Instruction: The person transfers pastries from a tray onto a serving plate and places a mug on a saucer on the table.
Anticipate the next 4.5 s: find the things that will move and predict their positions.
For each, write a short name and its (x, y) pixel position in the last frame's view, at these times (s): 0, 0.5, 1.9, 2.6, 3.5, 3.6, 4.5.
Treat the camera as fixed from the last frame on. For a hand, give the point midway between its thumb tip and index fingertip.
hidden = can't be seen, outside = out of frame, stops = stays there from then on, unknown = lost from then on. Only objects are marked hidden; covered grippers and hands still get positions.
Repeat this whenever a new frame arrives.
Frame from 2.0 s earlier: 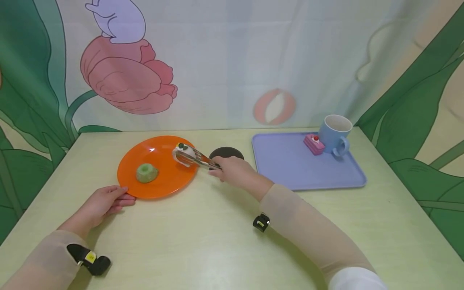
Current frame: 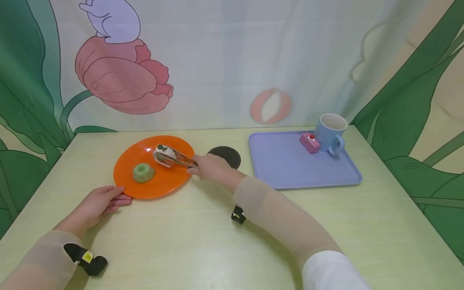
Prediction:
metal tongs: (178, 160) (173, 158) (163, 158) (162, 159) (163, 157) (164, 157) (178, 160)
white cake roll with green topping: (165, 155) (159, 153) (151, 154) stops
right hand: (195, 168) (190, 167) (179, 166) (177, 165) (183, 167) (184, 167) (193, 165)

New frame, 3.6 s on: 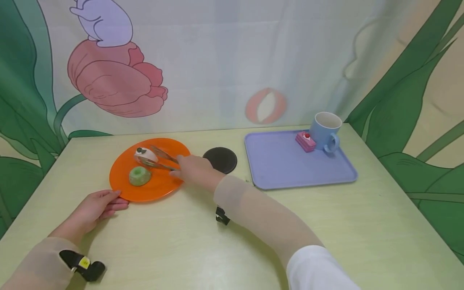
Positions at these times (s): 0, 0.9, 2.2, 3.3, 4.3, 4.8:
metal tongs: (160, 160) (174, 162) (196, 161) (206, 161) (219, 159) (227, 157)
right hand: (180, 169) (189, 167) (210, 169) (218, 168) (231, 165) (238, 165)

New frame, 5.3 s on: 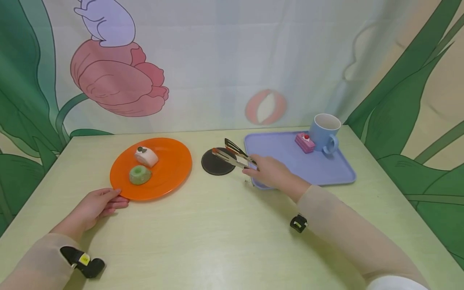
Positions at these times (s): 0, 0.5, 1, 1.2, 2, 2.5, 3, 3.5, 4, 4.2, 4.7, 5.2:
metal tongs: (236, 156) (243, 155) (253, 156) (256, 156) (264, 155) (271, 154) (280, 153) (289, 153) (296, 154) (300, 155) (305, 155) (311, 154)
right hand: (246, 163) (252, 165) (261, 167) (263, 167) (270, 167) (275, 164) (284, 162) (291, 161) (298, 161) (301, 161) (306, 160) (311, 161)

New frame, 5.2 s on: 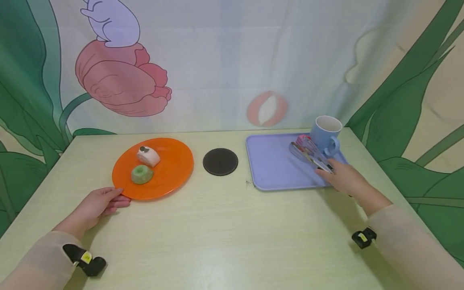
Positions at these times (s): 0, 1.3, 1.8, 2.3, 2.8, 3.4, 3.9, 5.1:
pink cake slice with cherry: (306, 143) (306, 143) (306, 143) (306, 143) (305, 143) (303, 143) (298, 143) (290, 146)
right hand: (312, 163) (321, 160) (322, 161) (319, 161) (314, 157) (319, 169) (317, 168) (311, 171)

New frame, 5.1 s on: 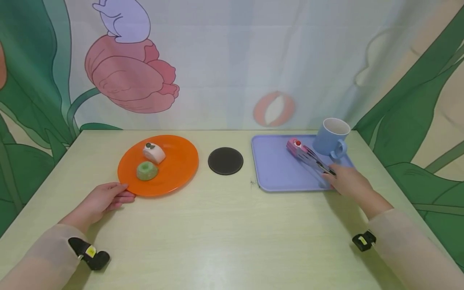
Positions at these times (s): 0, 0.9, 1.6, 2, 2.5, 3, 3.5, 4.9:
metal tongs: (312, 159) (308, 161) (303, 162) (300, 163) (294, 163) (290, 161) (286, 161) (270, 161)
pink cake slice with cherry: (297, 147) (292, 149) (286, 151) (282, 151) (275, 151) (271, 150) (268, 149) (250, 150)
right hand: (317, 173) (316, 177) (311, 177) (308, 178) (303, 178) (299, 176) (297, 175) (281, 174)

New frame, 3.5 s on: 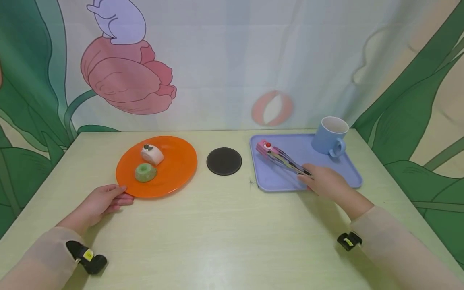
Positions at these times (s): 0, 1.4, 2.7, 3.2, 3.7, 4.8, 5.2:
metal tongs: (285, 160) (269, 161) (252, 162) (246, 163) (239, 164) (218, 166) (212, 166)
pink cake slice with cherry: (266, 149) (248, 150) (231, 152) (225, 153) (218, 155) (197, 158) (191, 157)
right hand: (295, 175) (280, 173) (264, 173) (259, 174) (252, 174) (233, 171) (227, 171)

